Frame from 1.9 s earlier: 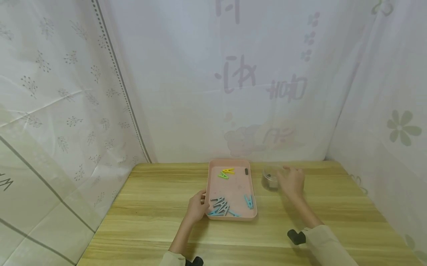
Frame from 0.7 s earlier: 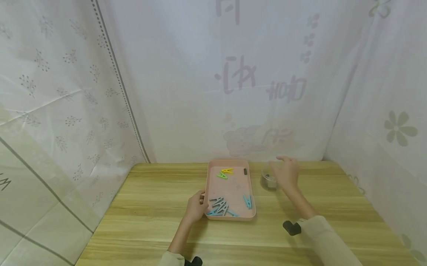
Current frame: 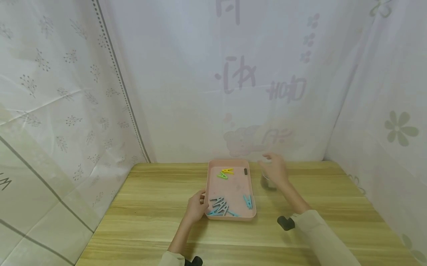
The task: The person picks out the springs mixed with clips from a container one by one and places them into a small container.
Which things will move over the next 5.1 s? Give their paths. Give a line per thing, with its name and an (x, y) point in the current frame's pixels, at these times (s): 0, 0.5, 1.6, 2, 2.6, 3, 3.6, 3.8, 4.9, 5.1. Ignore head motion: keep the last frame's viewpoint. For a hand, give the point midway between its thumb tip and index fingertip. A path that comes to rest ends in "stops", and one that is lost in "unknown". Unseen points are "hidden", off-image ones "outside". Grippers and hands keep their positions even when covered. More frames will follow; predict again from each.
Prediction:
right hand: (269, 158) (260, 160) (251, 171) (251, 172) (251, 171) (253, 173) (253, 170) (253, 170) (255, 173) (255, 174)

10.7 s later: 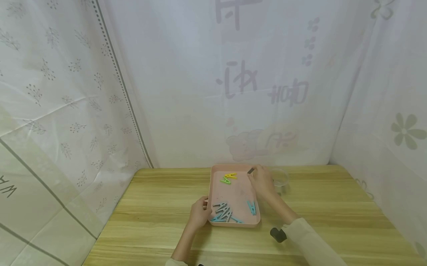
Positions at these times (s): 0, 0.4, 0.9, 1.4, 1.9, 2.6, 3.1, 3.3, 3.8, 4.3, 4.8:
small dark metal spring: (251, 170) (252, 170) (256, 169) (259, 168) (262, 168) (267, 168) (270, 168) (272, 168) (276, 169) (278, 171) (279, 173)
right hand: (258, 172) (260, 171) (262, 170) (266, 170) (270, 170) (275, 169) (279, 170) (281, 170) (284, 171) (286, 172) (286, 175)

